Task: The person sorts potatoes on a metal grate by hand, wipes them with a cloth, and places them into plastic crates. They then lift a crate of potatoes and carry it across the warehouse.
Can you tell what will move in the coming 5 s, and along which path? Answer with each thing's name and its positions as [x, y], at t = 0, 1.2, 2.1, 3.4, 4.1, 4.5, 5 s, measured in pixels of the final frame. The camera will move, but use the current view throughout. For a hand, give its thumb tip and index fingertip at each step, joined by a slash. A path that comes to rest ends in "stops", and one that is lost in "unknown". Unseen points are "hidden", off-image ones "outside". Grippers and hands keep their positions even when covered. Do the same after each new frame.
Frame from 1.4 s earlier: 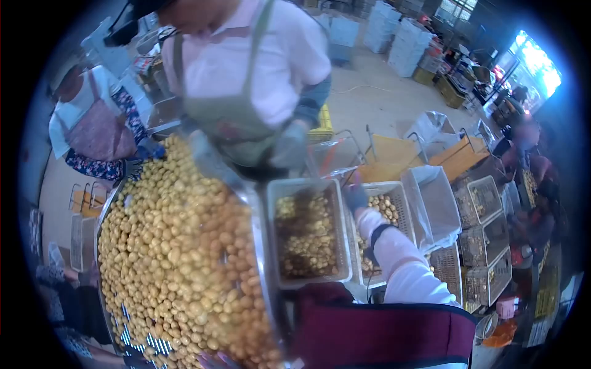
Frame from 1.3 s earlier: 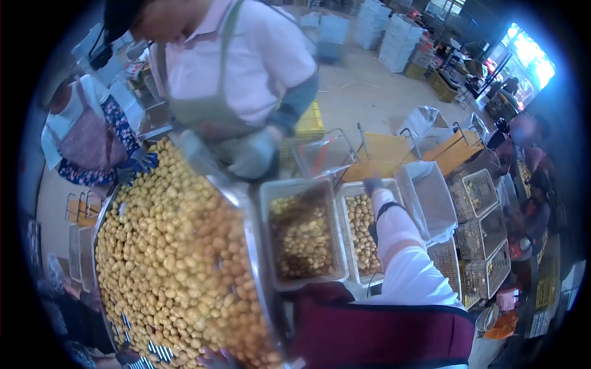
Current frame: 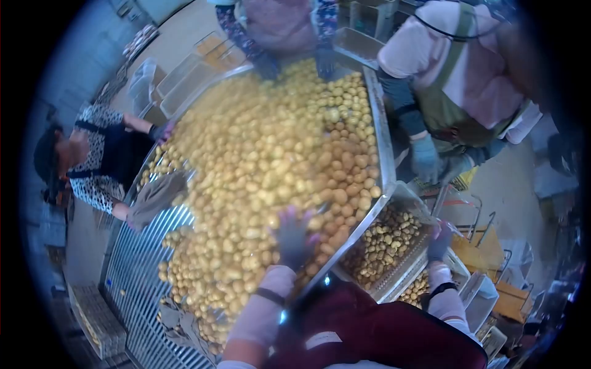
left hand: [319, 236]/[310, 215] [251, 267]/[234, 255] [236, 224]/[230, 217] [202, 238]/[199, 234] [219, 311]/[214, 309] [219, 297]/[214, 295] [201, 318]/[197, 310]
right hand: [436, 228]/[443, 220] [252, 178]/[249, 173] [208, 209]/[200, 205] [353, 250]/[350, 234] [245, 175]/[235, 167] [229, 275]/[229, 270] [218, 282]/[219, 272]

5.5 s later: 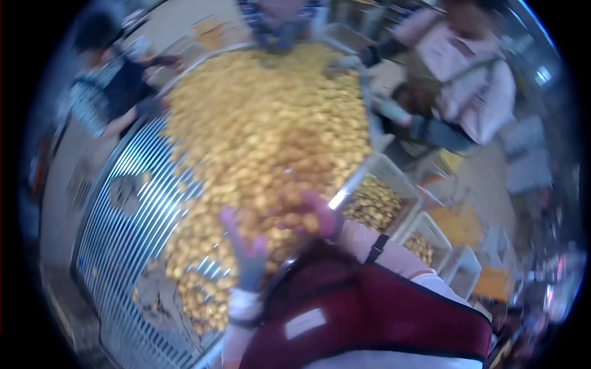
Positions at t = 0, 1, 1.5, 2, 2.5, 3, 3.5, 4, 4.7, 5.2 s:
handful of yellow potatoes: hidden hidden hidden hidden hidden [258, 163] [224, 209] [240, 198] [229, 221] [298, 224]
left hand: [263, 234]/[226, 213] [216, 281]/[193, 270] [243, 262]/[226, 247] [243, 261]/[227, 247] [217, 240]/[200, 231] [197, 245]/[189, 242] [191, 227]/[186, 223] [214, 292]/[210, 287] [234, 277]/[229, 268] [262, 244]/[256, 232]
right hand: [302, 195]/[281, 193] [375, 202]/[385, 190] [250, 144]/[239, 133] [215, 223]/[205, 215] [220, 227]/[209, 221] [251, 165]/[253, 164] [222, 218]/[220, 211] [237, 204]/[234, 198] [230, 229]/[223, 220] [296, 215]/[281, 200]

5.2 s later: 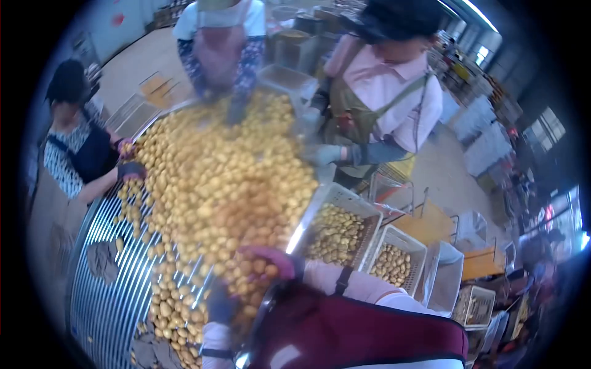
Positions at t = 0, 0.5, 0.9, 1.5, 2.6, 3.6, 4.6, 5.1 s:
grey-brown cloth: [152, 351] [152, 351] [152, 351] [152, 351] [157, 358] outside stops
handful of yellow potatoes: [260, 268] [294, 261] [413, 268] hidden hidden hidden hidden hidden
handful of yellow potatoes: hidden hidden hidden hidden hidden hidden [183, 300] [229, 275]
left hand: [235, 293]/[227, 284] [301, 271]/[291, 245] [218, 296]/[201, 281] [242, 318]/[215, 306] [162, 356]/[159, 364] [195, 365]/[187, 367] [164, 332]/[162, 323] [187, 298]/[185, 282]
right hand: [255, 261]/[240, 250] [290, 253]/[272, 253] [431, 255]/[412, 254] [295, 251]/[294, 228] [200, 210]/[189, 191] [186, 309]/[175, 310] [185, 303]/[175, 300] [231, 256]/[217, 269]

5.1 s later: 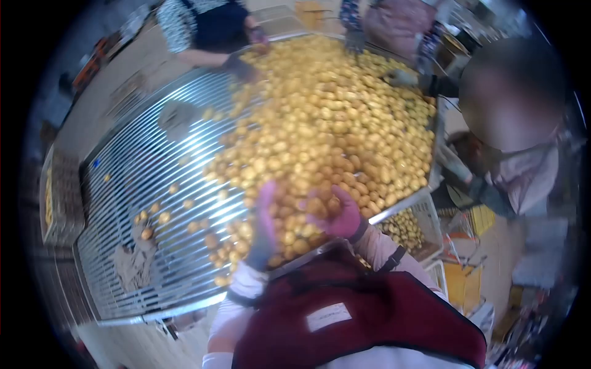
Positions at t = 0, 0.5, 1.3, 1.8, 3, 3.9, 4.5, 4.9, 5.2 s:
handful of yellow potatoes: [322, 206] [453, 257] [436, 296] hidden hidden hidden hidden hidden hidden
handful of yellow potatoes: hidden hidden hidden hidden hidden [242, 211] [362, 213] [437, 283] hidden
left hand: [266, 199]/[271, 183] [200, 221]/[197, 211] [198, 223]/[196, 208] [212, 254]/[199, 243] [213, 242]/[183, 228] [232, 240]/[229, 232] [326, 222]/[324, 193] [252, 227]/[245, 209] [226, 249]/[213, 233]
right hand: [338, 189]/[315, 192] [464, 256]/[458, 251] [445, 290]/[440, 286] [314, 209]/[309, 191] [221, 237]/[210, 223] [242, 215]/[238, 213] [381, 197]/[367, 200] [441, 276]/[441, 271] [395, 234]/[406, 223]

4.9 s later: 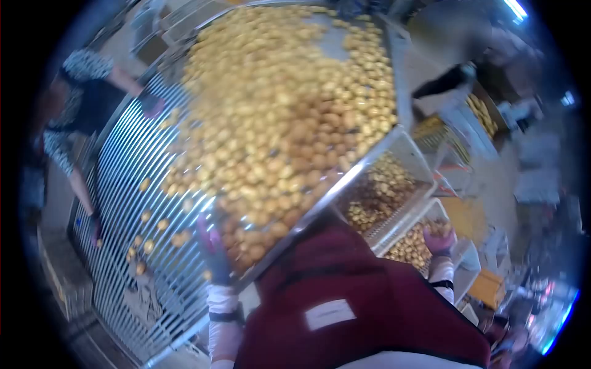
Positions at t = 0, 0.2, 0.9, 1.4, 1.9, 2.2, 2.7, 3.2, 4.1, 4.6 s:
grey-brown cloth: [144, 300] [144, 300] [144, 300] [144, 300] [144, 300] [144, 300] [144, 300] [144, 300] [175, 278] [179, 276]
white slotted plastic crate: [65, 277] [65, 277] [65, 277] [65, 277] [65, 277] [65, 277] [65, 277] [65, 277] [75, 195] [91, 164]
handful of yellow potatoes: hidden hidden hidden [230, 175] [216, 202] [208, 219] [432, 200] hidden hidden hidden
left hand: [215, 232]/[204, 215] [204, 259]/[188, 248] [229, 248]/[204, 238] [244, 242]/[241, 237] [230, 251]/[223, 244] [212, 233]/[195, 222] [178, 237]/[170, 237] [240, 209]/[224, 198] [193, 282]/[195, 282] [180, 280]/[184, 279]
right hand: [440, 220]/[438, 215] [375, 189]/[384, 173] [233, 203]/[228, 199] [215, 180]/[218, 176] [180, 193]/[181, 190] [199, 213]/[194, 215] [435, 165]/[429, 164] [421, 120]/[428, 118] [93, 253]/[93, 241] [92, 246]/[99, 232]

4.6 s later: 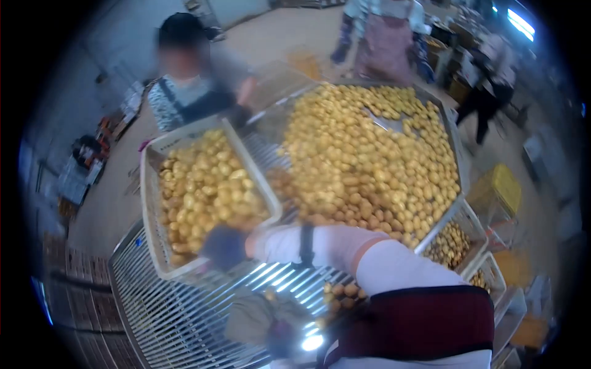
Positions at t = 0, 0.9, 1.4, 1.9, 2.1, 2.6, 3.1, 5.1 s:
grey-brown cloth: [264, 317] [255, 307] [262, 301] [268, 304] [273, 315] [304, 301] [305, 310] hidden
white slotted plastic crate: [209, 196] [245, 178] [268, 168] [284, 145] [279, 120] [142, 136] stops
left hand: [273, 319]/[274, 319] [265, 270]/[249, 264] [285, 265]/[262, 260] [269, 303]/[233, 294] [236, 319]/[220, 319] [313, 296]/[304, 287] [274, 358]/[262, 354] unknown
right hand: [208, 270]/[215, 259] [333, 209]/[329, 197] [347, 193]/[342, 189] [363, 165]/[338, 163] [349, 162]/[338, 151] [352, 262]/[352, 241] [326, 314]/[317, 300] unknown

